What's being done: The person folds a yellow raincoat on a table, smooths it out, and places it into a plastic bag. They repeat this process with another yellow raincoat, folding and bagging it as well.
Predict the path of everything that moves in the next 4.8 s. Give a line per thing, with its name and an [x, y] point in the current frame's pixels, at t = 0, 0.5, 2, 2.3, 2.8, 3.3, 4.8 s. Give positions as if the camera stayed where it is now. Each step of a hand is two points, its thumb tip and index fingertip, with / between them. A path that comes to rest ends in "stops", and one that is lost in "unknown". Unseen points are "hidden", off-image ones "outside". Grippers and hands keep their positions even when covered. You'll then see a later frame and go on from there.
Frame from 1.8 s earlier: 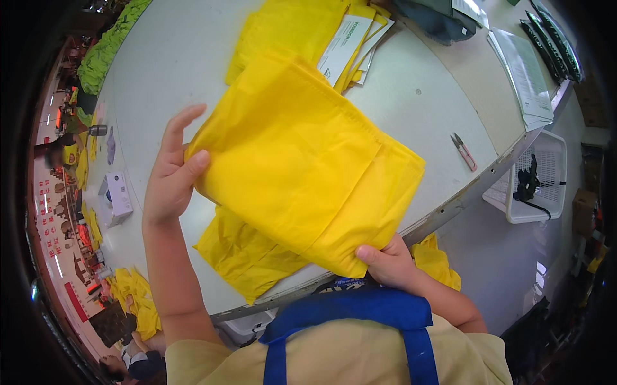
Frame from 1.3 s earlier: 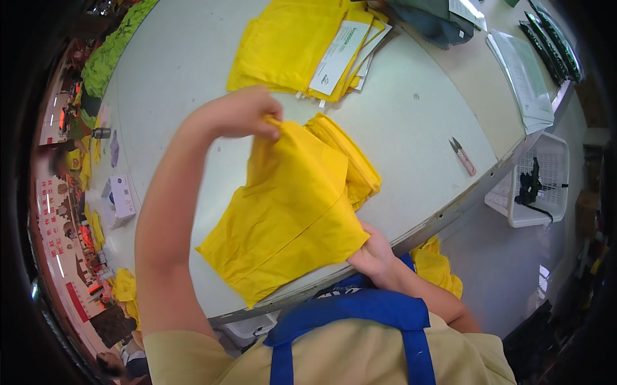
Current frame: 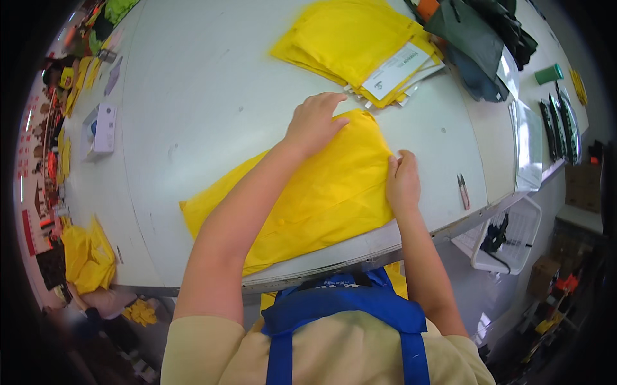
yellow raincoat: [308, 197] [280, 204] [350, 170] [353, 165] [309, 187] [281, 193] [294, 229]
left hand: [343, 121]/[341, 101] [213, 215]/[199, 196] [338, 237]/[324, 198] [340, 227]/[330, 189] [253, 229]/[283, 208] [288, 242]/[289, 226] [337, 267]/[346, 260]
right hand: [394, 156]/[401, 149] [343, 95]/[357, 99] [343, 163]/[320, 149] [443, 210]/[442, 210] [364, 199]/[352, 196] [352, 185]/[375, 162] [329, 257]/[324, 212]

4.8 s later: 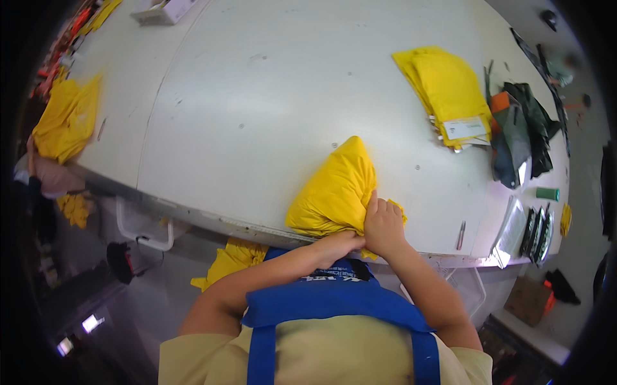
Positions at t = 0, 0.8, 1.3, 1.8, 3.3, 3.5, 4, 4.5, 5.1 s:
yellow raincoat: [339, 194] [402, 229] [430, 221] [397, 213] [347, 240] [345, 246] [375, 230] [343, 239] [375, 218]
yellow storage bag with white label: [448, 91] [450, 94] [378, 112] [322, 156] [320, 153] [320, 153] [320, 158] [325, 155] [340, 162]
left hand: [366, 244]/[370, 242] [434, 115]/[425, 114] [349, 139]/[337, 127] [301, 213]/[288, 186] [346, 205]/[335, 183] [342, 221]/[347, 196] [317, 199]/[317, 180] [309, 193]/[325, 179] [345, 233]/[358, 217]
right hand: [356, 234]/[377, 192] [415, 268]/[420, 242] [435, 259]/[435, 238] [413, 247]/[410, 225] [386, 260]/[382, 227] [390, 273]/[383, 241] [400, 266]/[406, 235] [382, 253]/[376, 228] [379, 227]/[388, 203]

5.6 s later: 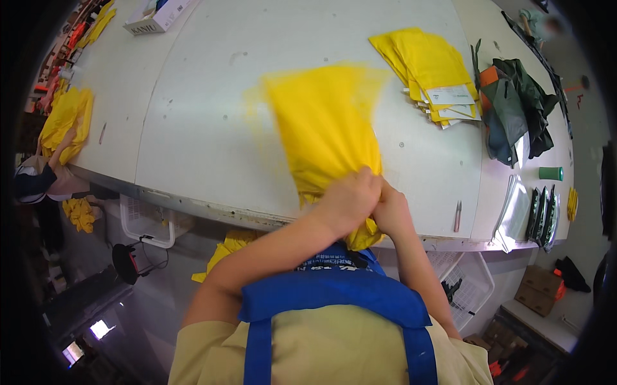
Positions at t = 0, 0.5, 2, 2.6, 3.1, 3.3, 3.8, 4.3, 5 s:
yellow raincoat: [362, 233] [365, 200] [357, 190] [357, 203] [348, 211] [352, 207] [349, 202] hidden hidden
yellow storage bag with white label: [326, 125] [373, 108] [367, 132] [366, 139] [360, 143] [358, 140] [353, 135] [360, 133] [370, 135]
left hand: [363, 190]/[365, 183] [322, 161]/[303, 127] [351, 180]/[356, 163] [342, 198]/[351, 169] [347, 200]/[350, 182] [343, 199]/[346, 179] [335, 190]/[331, 168] [345, 184]/[358, 161] [363, 180]/[363, 151]
right hand: [363, 197]/[374, 175] [384, 186]/[377, 177] [372, 173]/[371, 158] [375, 165]/[383, 146] unknown

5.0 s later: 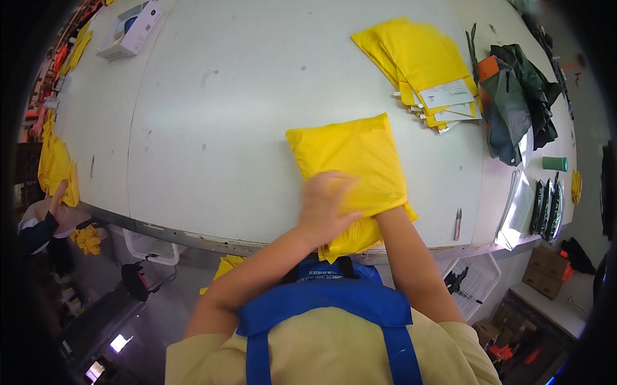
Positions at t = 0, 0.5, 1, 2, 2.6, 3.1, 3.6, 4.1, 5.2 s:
yellow raincoat: hidden [334, 228] [338, 226] [342, 198] [357, 207] [358, 209] [357, 217] [358, 228] [348, 225]
yellow storage bag with white label: [352, 166] [348, 161] [350, 161] [376, 230] [383, 236] [385, 237] [386, 240] [394, 245] [384, 222]
left hand: [351, 205]/[348, 176] [327, 214]/[330, 199] [320, 223]/[320, 196] [336, 212]/[321, 188] [340, 191]/[340, 189] [343, 193]/[343, 196] [348, 200]/[353, 202] [366, 215]/[364, 212] [345, 182]/[345, 176]

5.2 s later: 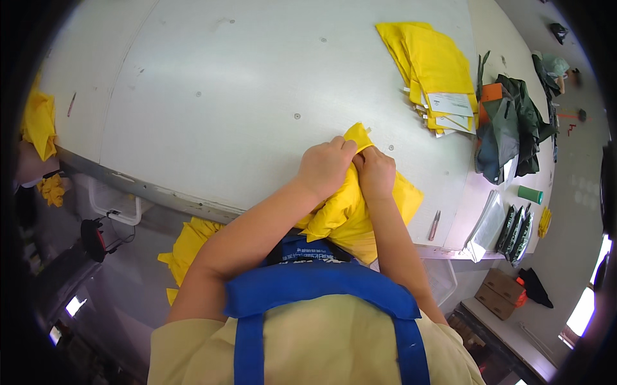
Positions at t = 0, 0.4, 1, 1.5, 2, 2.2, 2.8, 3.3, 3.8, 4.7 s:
yellow raincoat: [337, 204] [335, 211] [341, 177] [347, 167] [338, 172] [341, 169] [342, 164] [353, 160] [354, 159] hidden
yellow storage bag with white label: [374, 207] [369, 203] [382, 184] [384, 177] [384, 179] [376, 184] [370, 184] [371, 189] [356, 194] [347, 195]
left hand: [344, 159]/[346, 154] [329, 173]/[330, 168] [319, 172]/[324, 173] [315, 198]/[312, 196] [313, 189]/[308, 190] [308, 188]/[302, 188] [297, 184]/[292, 177] [313, 183]/[313, 174] [317, 174]/[314, 162] [331, 179]/[333, 172]
right hand: [353, 154]/[361, 156] [356, 157]/[364, 152] [329, 214]/[334, 195] [334, 206]/[324, 192] [326, 201]/[326, 180] [327, 202]/[321, 189] [308, 201]/[308, 185] [306, 198]/[308, 172] [324, 205]/[346, 170] [303, 229]/[304, 224]

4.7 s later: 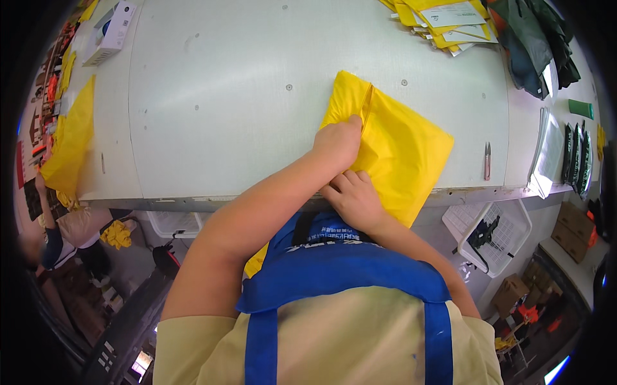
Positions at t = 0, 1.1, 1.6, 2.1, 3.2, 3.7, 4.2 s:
yellow storage bag with white label: [388, 149] [390, 136] [386, 152] [375, 155] [516, 229] hidden hidden
left hand: [349, 137]/[350, 129] [338, 182]/[331, 181] [355, 178]/[349, 153] [350, 156]/[334, 124] [404, 210]/[408, 193] [330, 259]/[312, 255] [283, 251]/[281, 250]
right hand: [331, 198]/[329, 193] [356, 143]/[361, 141] [375, 104]/[382, 97] [405, 144]/[431, 125] [516, 268]/[511, 268] [434, 216]/[428, 209] [374, 228]/[373, 222]

